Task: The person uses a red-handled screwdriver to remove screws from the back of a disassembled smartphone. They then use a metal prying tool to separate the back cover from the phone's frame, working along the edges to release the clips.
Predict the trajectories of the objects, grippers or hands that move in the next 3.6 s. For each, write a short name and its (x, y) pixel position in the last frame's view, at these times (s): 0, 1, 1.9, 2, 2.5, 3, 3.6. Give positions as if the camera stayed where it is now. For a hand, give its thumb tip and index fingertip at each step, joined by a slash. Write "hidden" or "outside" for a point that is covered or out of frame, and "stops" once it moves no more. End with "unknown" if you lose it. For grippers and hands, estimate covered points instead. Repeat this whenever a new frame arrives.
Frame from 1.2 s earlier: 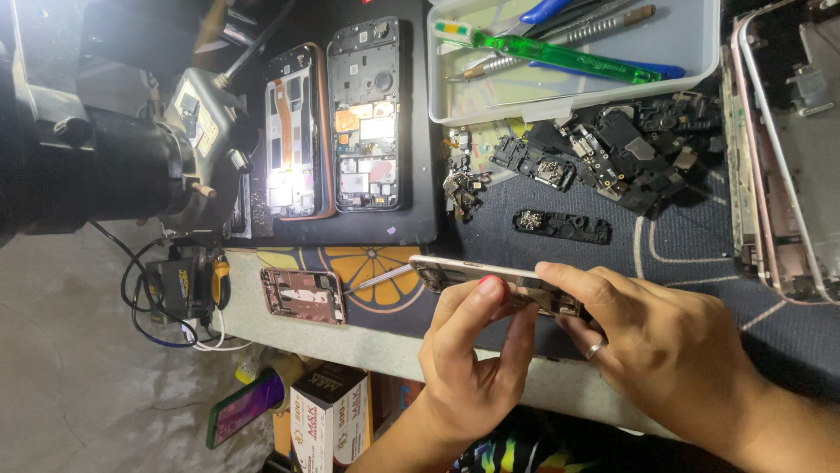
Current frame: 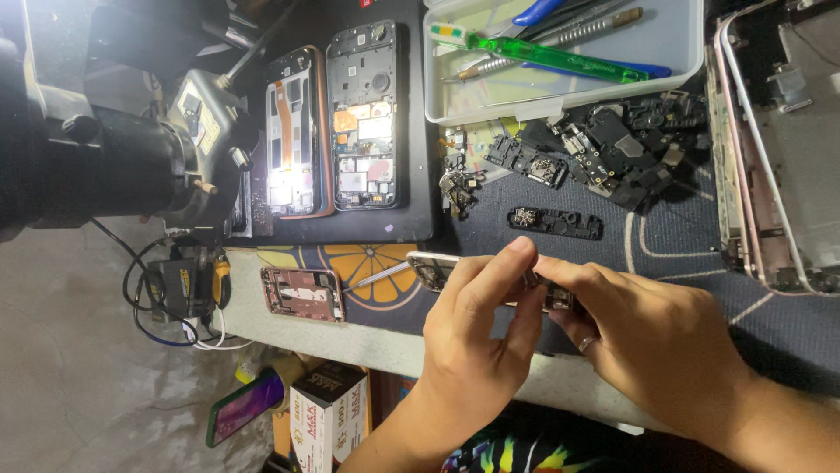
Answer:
left hand: (538, 290)/(518, 240) (523, 272)/(504, 244) (532, 272)/(524, 236) (539, 274)/(524, 243) (535, 281)/(522, 259) (502, 316)/(458, 296) (511, 304)/(478, 287)

